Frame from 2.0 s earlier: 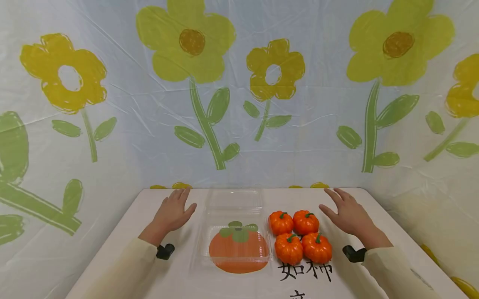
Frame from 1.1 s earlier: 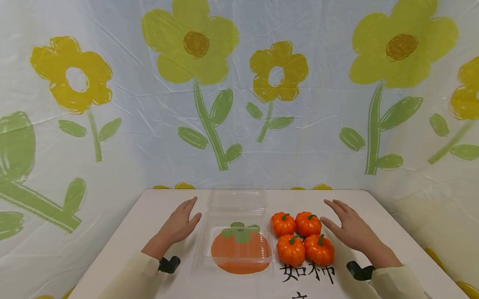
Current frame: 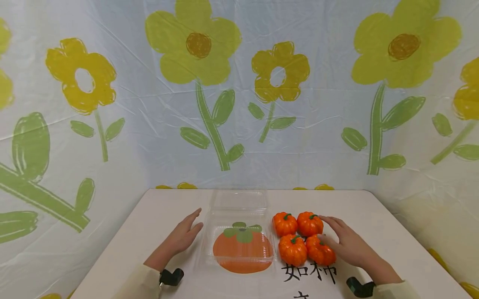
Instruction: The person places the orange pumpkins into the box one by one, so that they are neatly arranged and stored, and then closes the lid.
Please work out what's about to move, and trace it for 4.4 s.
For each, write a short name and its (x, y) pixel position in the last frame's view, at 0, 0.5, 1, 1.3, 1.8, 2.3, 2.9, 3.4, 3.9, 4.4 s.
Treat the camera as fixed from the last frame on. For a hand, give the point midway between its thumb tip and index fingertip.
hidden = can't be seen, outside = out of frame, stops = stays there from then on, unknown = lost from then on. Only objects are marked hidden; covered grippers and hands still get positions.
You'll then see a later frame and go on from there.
small orange pumpkin: (321, 251) (321, 251) (321, 251) (320, 248) (320, 247) (321, 240) (316, 227) (301, 219) (286, 216) (271, 215)
left hand: (201, 217) (206, 220) stops
right hand: (320, 228) (319, 236) (317, 243) (316, 245) (319, 246) (319, 238) (311, 225) (299, 216) (284, 213) (269, 212)

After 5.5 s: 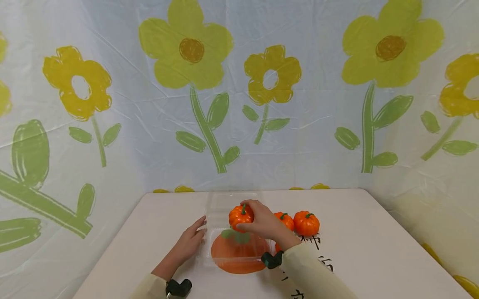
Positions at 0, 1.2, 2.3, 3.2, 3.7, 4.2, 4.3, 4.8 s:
small orange pumpkin: (242, 218) (223, 224) (218, 231) stops
right hand: (239, 216) (220, 224) (215, 232) (217, 233) (222, 228) (231, 221) (233, 220) (241, 223)

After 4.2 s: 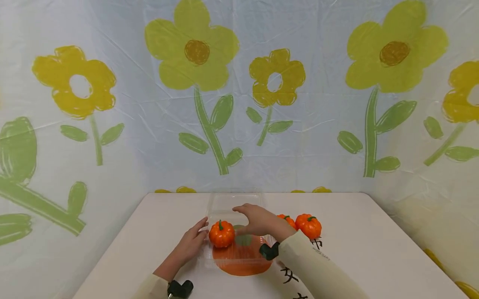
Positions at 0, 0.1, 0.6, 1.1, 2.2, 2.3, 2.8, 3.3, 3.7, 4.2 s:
right hand: (234, 224) (236, 223) (245, 226) (258, 232) (280, 236) (282, 236) (290, 242) (292, 245) (292, 247) (290, 251)

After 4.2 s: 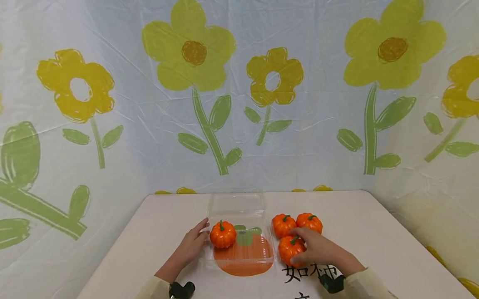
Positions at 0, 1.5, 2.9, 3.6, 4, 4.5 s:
small orange pumpkin: (292, 250) (287, 228) (270, 223) (257, 224) (254, 224) (251, 230)
right hand: (290, 250) (284, 227) (267, 224) (255, 223) (252, 225) (248, 230)

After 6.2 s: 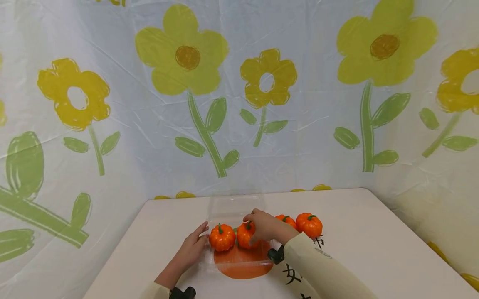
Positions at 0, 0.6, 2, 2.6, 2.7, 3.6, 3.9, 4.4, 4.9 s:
right hand: (247, 235) (256, 227) (289, 216) (300, 221) (302, 221) (305, 224) stops

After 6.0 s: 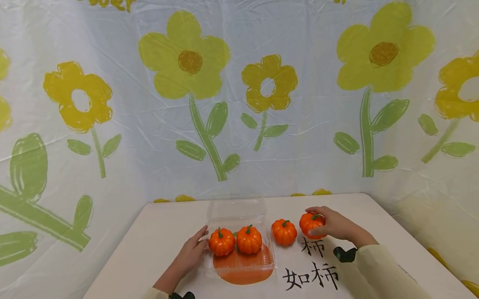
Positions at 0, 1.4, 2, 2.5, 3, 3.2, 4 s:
small orange pumpkin: (313, 225) (287, 227) (276, 227) (271, 231) (259, 238) (255, 239) (240, 245)
right hand: (309, 224) (284, 226) (277, 227) (271, 230) (260, 235) (256, 238) (240, 242)

